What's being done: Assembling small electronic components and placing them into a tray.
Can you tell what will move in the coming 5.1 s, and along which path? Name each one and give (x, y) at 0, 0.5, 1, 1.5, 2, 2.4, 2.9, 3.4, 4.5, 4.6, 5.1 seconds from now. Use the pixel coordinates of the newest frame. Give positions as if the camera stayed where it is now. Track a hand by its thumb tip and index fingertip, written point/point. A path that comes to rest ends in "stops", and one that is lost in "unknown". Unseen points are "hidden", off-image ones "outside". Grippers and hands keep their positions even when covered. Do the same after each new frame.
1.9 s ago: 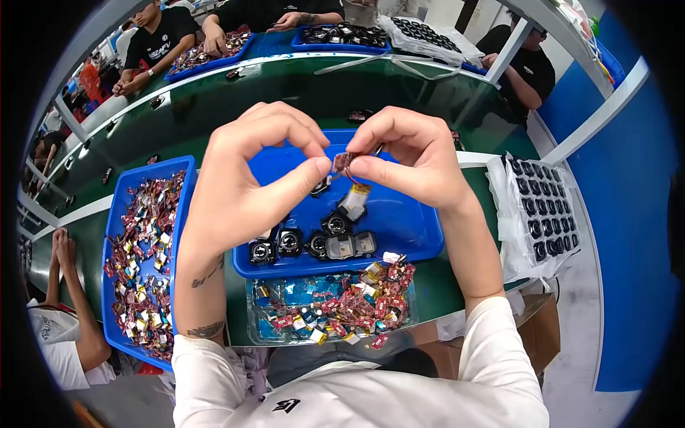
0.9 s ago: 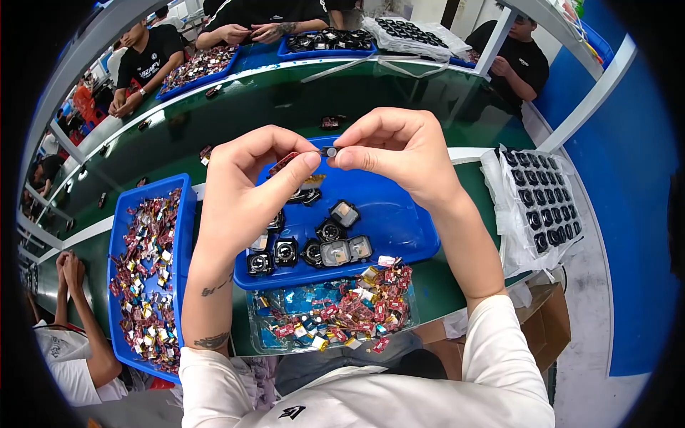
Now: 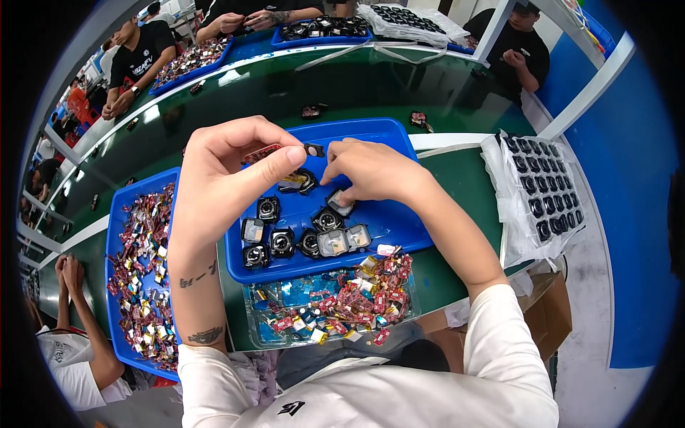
black smartwatch case: (341, 202) (313, 144) (311, 142) (324, 132) (324, 126) (338, 128) (404, 93) hidden (435, 115) stops
red circuit board with battery: (263, 154) (270, 155) (270, 150) (294, 136) (302, 127) (321, 131) (400, 93) hidden (442, 118) stops
red circuit board with battery: hidden hidden hidden hidden hidden hidden hidden hidden (292, 182) (293, 175) (323, 138)
left hand: (300, 157)/(299, 151) (297, 146)/(298, 146) (297, 140)/(294, 137) (304, 139)/(301, 130) (296, 138)/(293, 134) (316, 139)/(308, 137) (286, 121)/(276, 127) (247, 113)/(261, 99) (292, 144)/(286, 139) (291, 145)/(279, 141) (303, 170)/(319, 144)
right hand: (345, 195)/(330, 178) (318, 144)/(308, 126) (313, 146)/(310, 125) (332, 121)/(333, 115) (330, 121)/(324, 102) (331, 129)/(335, 116) (404, 86)/(401, 81) (468, 109)/(476, 110) (313, 172)/(303, 160) (314, 163)/(305, 154) (331, 120)/(324, 115)

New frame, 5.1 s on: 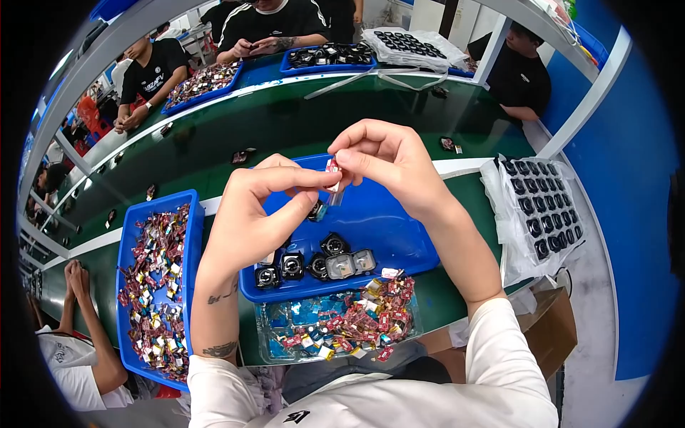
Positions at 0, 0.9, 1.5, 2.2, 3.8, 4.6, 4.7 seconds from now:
black smartwatch case: (334, 245) (334, 245) (334, 245) (334, 245) (338, 174) (321, 172) (322, 172)
red circuit board with battery: (334, 171) (326, 213) (315, 162) (311, 180) (284, 177) stops
left hand: (316, 199)/(330, 176) (303, 169)/(301, 164) (315, 169)/(318, 151) (326, 177)/(325, 171) (311, 166)/(308, 169) (305, 164)/(305, 167) (305, 164)/(305, 167)
right hand: (341, 155)/(335, 149) (332, 214)/(334, 209) (329, 166)/(320, 166) (349, 160)/(345, 164) (330, 158)/(325, 149) (322, 168)/(324, 150) (322, 168)/(324, 150)

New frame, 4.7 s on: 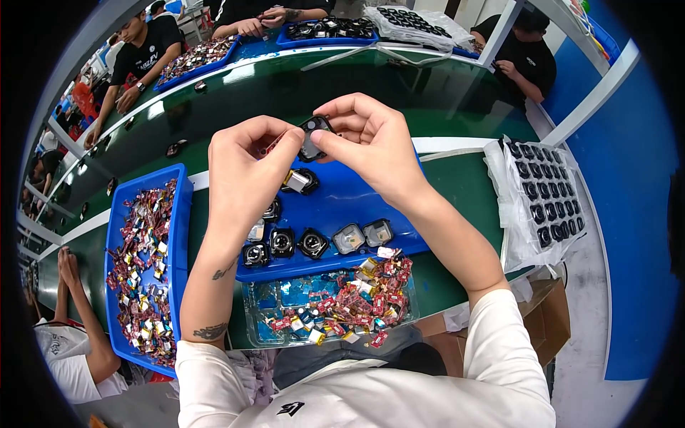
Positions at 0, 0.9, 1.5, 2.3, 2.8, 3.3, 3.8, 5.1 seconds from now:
black smartwatch case: (314, 139) (325, 130) (330, 134) (441, 113) (434, 114) (423, 116) stops
red circuit board with battery: (274, 144) (306, 126) (319, 127) (438, 116) (433, 117) (424, 119) stops
red circuit board with battery: hidden hidden hidden (268, 326) (268, 326) (275, 266) (291, 176) (314, 131)
left hand: (296, 132)/(296, 136) (301, 132)/(294, 129) (316, 134)/(297, 141) (274, 106)/(277, 119) (247, 116)/(257, 129) (263, 128)/(282, 137) (287, 144)/(291, 147) (304, 150)/(304, 130)
right hand: (315, 136)/(317, 117) (323, 122)/(318, 106) (331, 126)/(333, 114) (442, 106)/(440, 108) (359, 137)/(357, 128) (288, 308)/(284, 300) (311, 176)/(302, 170) (332, 127)/(325, 118)

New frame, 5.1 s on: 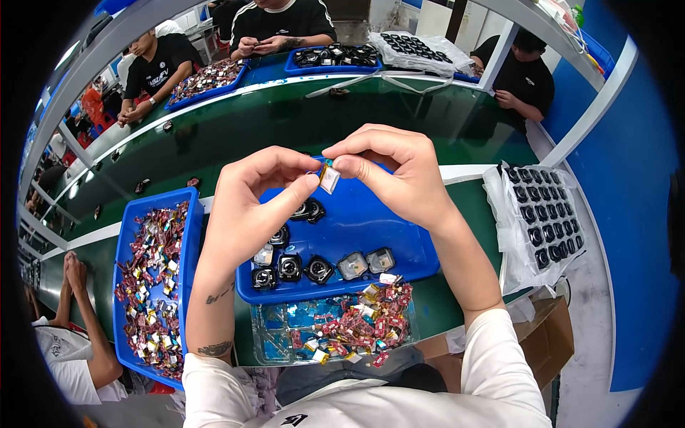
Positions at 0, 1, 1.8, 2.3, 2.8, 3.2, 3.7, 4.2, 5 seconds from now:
black smartwatch case: (301, 210) (301, 210) (305, 197) (303, 190) (317, 166) (320, 175) (325, 178) (335, 162) (333, 154)
red circuit board with battery: (323, 169) (291, 177) (250, 169) (245, 169) (268, 173) (277, 175) (284, 177) (316, 163) (321, 156)
left hand: (314, 185)/(314, 166) (320, 181)/(318, 179) (293, 163)/(291, 165) (289, 159)/(290, 158) (299, 165)/(298, 169) (306, 169)/(305, 172) (309, 169)/(306, 170) (312, 169)/(306, 170) (324, 160)/(310, 157)
right hand: (340, 164)/(333, 155) (339, 150)/(340, 166) (312, 207)/(309, 200) (319, 197)/(300, 190) (320, 164)/(307, 143) (321, 175)/(306, 153) (324, 167)/(313, 152) (340, 152)/(332, 136) (337, 156)/(338, 139)

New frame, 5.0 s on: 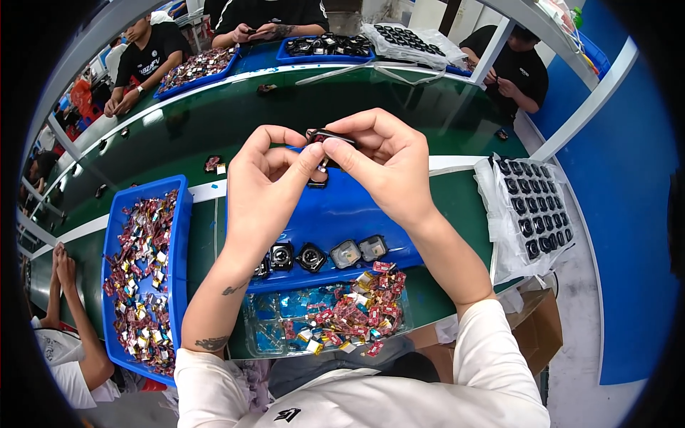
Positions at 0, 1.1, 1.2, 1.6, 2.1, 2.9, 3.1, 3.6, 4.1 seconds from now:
black smartwatch case: (331, 138) (401, 149) stops
red circuit board with battery: (319, 140) (401, 148) stops
red circuit board with battery: hidden hidden hidden hidden (341, 306) (345, 244) (309, 211) (319, 150) (306, 148)
left hand: (319, 146)/(304, 143) (253, 146)/(266, 160) (265, 151)/(277, 168) (273, 152)/(293, 162) (283, 152)/(305, 164) (335, 206)/(323, 205) (311, 200)/(305, 203) (301, 147)/(300, 156) (290, 137)/(292, 141)
right hand: (333, 141)/(333, 125) (348, 248)/(339, 233) (340, 311)/(334, 291) (339, 326)/(320, 296) (357, 317)/(360, 307) (347, 251)/(363, 216) (324, 208)/(333, 192) (343, 147)/(340, 135) (332, 149)/(327, 139)

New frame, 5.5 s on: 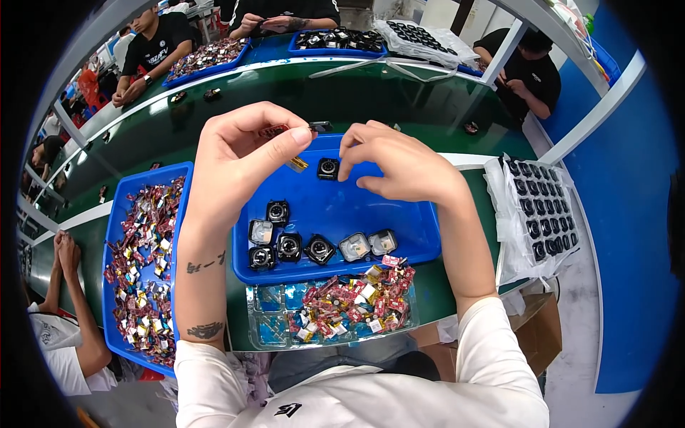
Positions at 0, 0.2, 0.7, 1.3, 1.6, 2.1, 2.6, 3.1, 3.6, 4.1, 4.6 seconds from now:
black smartwatch case: (329, 169) (330, 167) (331, 134) (332, 149) (329, 150) (339, 137) (354, 133) (350, 131) (341, 181) (397, 107) (487, 133)
red circuit board with battery: (274, 132) (278, 134) (274, 142) (287, 151) (284, 152) (320, 132) (336, 135) (338, 129) (335, 184) (391, 108) hidden
left hand: (309, 138)/(309, 136) (310, 134)/(309, 138) (310, 135)/(311, 136) (320, 144)/(323, 141) (311, 145)/(314, 147) (320, 143)/(318, 133) (329, 145)/(322, 149) (331, 138)/(325, 135) (325, 166)/(323, 164) (305, 145)/(308, 131) (316, 149)/(310, 146)
right hand: (354, 178)/(351, 172) (336, 178)/(332, 164) (340, 134)/(324, 120) (336, 147)/(320, 124) (332, 147)/(317, 127) (348, 125)/(339, 112) (355, 122)/(351, 106) (350, 132)/(356, 121) (353, 180)/(341, 168) (411, 108)/(406, 109) (479, 130)/(492, 132)

